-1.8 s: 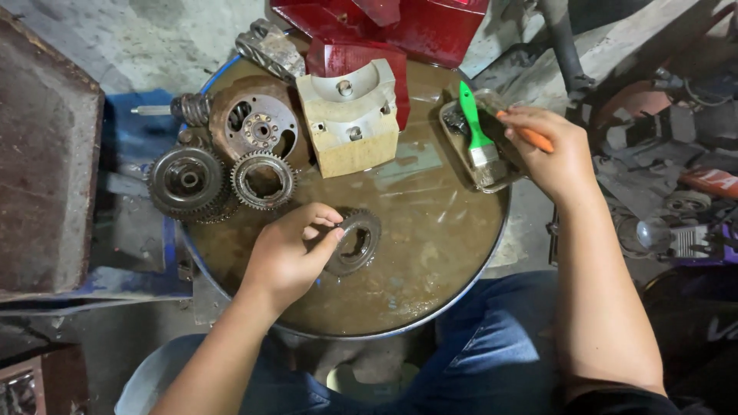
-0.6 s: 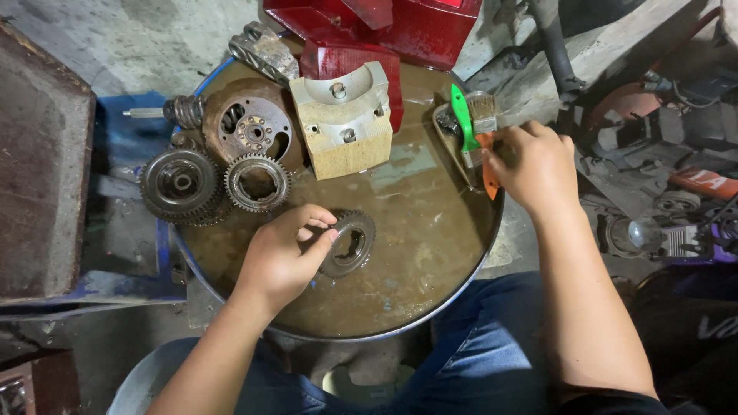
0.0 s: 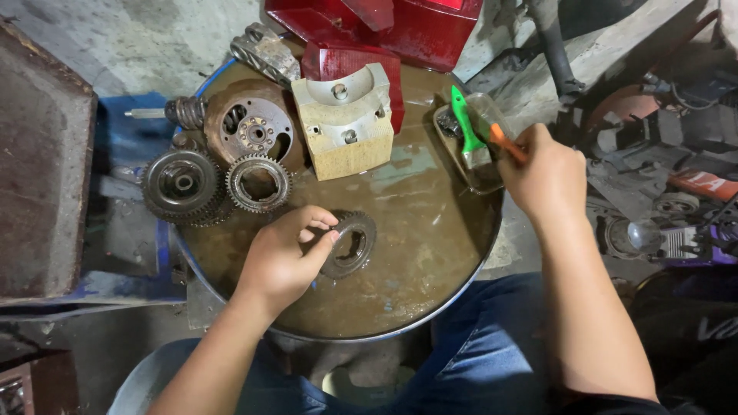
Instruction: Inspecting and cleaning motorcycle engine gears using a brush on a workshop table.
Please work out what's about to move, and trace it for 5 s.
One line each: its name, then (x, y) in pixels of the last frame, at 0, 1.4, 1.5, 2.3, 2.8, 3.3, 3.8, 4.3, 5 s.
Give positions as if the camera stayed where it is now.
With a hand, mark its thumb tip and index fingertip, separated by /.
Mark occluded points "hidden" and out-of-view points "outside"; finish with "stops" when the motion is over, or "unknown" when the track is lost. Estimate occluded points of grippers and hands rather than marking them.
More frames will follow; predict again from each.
orange-handled brush: (498, 136) (466, 171) stops
green-handled paintbrush: (469, 136) (469, 136) (467, 132) (514, 102) (481, 88) (471, 77) (472, 78) (469, 84) (467, 82)
right hand: (506, 159)/(524, 148) (474, 129)/(478, 123) (470, 124)/(475, 120) (523, 77)/(533, 75) (486, 71)/(501, 77) (468, 66)/(485, 62) (470, 66)/(489, 66) (470, 68)/(492, 71) (461, 71)/(464, 62)

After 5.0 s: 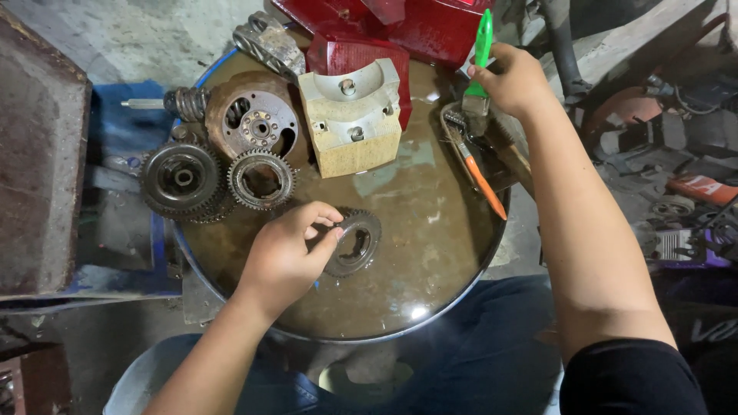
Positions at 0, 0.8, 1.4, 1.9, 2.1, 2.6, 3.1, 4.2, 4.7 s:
small black wire brush: hidden hidden (463, 130) (475, 123) (457, 136) (387, 204) (383, 206) (372, 235) (382, 218)
right hand: (472, 67)/(474, 58) (480, 94)/(492, 75) (482, 143)/(481, 140) (481, 143)/(485, 133) (467, 159)/(462, 141) (398, 220)/(389, 210) (395, 223)/(387, 217) (372, 239)/(385, 235) (387, 223)/(399, 220)

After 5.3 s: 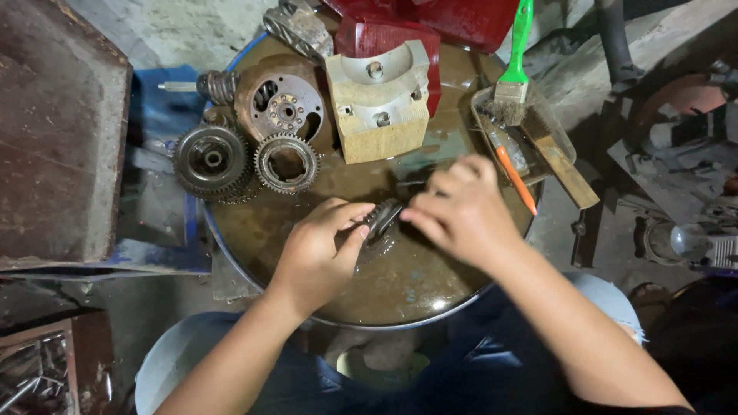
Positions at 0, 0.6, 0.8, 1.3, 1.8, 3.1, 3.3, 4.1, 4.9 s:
small black wire brush: (400, 209) (397, 211) (409, 197) (396, 215) (400, 213) (393, 223) (402, 210) (405, 205) (408, 200)
right hand: (405, 213)/(420, 212) (399, 217)/(414, 218) (416, 201)/(430, 201) (397, 223)/(412, 222) (406, 220)/(419, 216) (390, 234)/(406, 230) (405, 216)/(420, 210) (409, 212)/(422, 205) (414, 206)/(425, 202)

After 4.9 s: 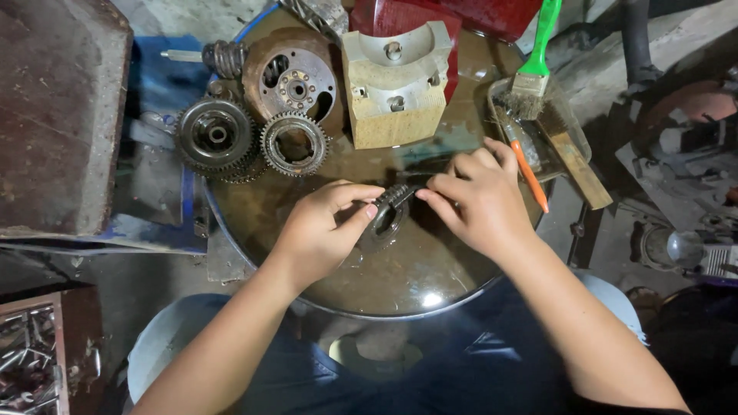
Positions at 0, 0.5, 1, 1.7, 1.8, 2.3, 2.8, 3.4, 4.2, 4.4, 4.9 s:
small black wire brush: (417, 188) (404, 203) (394, 211) (395, 212) (399, 209) (408, 199) (405, 206) (400, 211) (421, 190) (422, 190) (433, 184)
right hand: (424, 194)/(435, 192) (406, 211)/(419, 208) (394, 222)/(406, 219) (396, 220)/(410, 221) (401, 215)/(414, 214) (414, 205)/(428, 204) (408, 213)/(422, 211) (403, 218)/(415, 217) (424, 198)/(438, 199) (426, 197)/(440, 197) (439, 188)/(452, 190)

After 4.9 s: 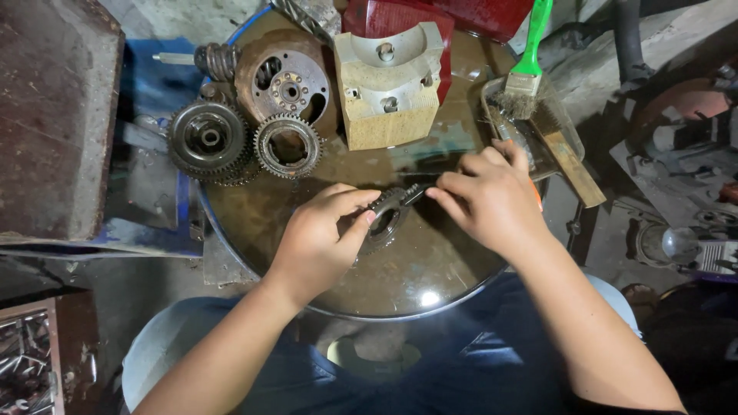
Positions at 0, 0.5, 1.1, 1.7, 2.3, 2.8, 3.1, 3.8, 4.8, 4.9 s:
small black wire brush: (428, 186) (419, 195) (414, 214) (426, 191) (416, 209) (426, 190) (416, 214) (427, 191) (415, 217) (416, 214)
right hand: (433, 190)/(447, 192) (425, 199)/(439, 198) (417, 216)/(427, 210) (425, 199)/(440, 193) (418, 212)/(428, 204) (425, 198)/(438, 193) (415, 219)/(423, 210) (423, 200)/(440, 195) (413, 223)/(427, 214) (412, 221)/(423, 213)

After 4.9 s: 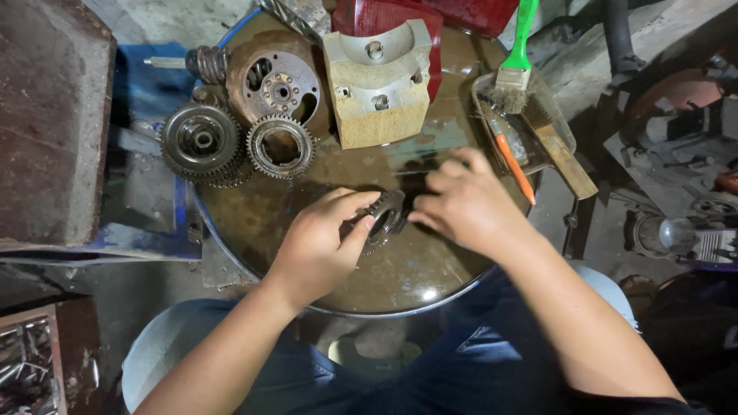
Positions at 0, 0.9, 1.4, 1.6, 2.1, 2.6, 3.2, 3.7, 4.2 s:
small black wire brush: (412, 211) (412, 204) (416, 192) (401, 221) (401, 220) (402, 211) (408, 218) (406, 219) (409, 208)
left hand: (370, 215)/(378, 195) (358, 208)/(364, 189) (354, 204)/(359, 186) stops
right hand: (408, 218)/(420, 209) (407, 213)/(423, 203) (415, 199)/(430, 192) (397, 229)/(411, 221) (396, 228)/(412, 220) (398, 221)/(412, 211) (410, 220)/(424, 214) (414, 231)/(414, 222) (411, 218)/(417, 210)

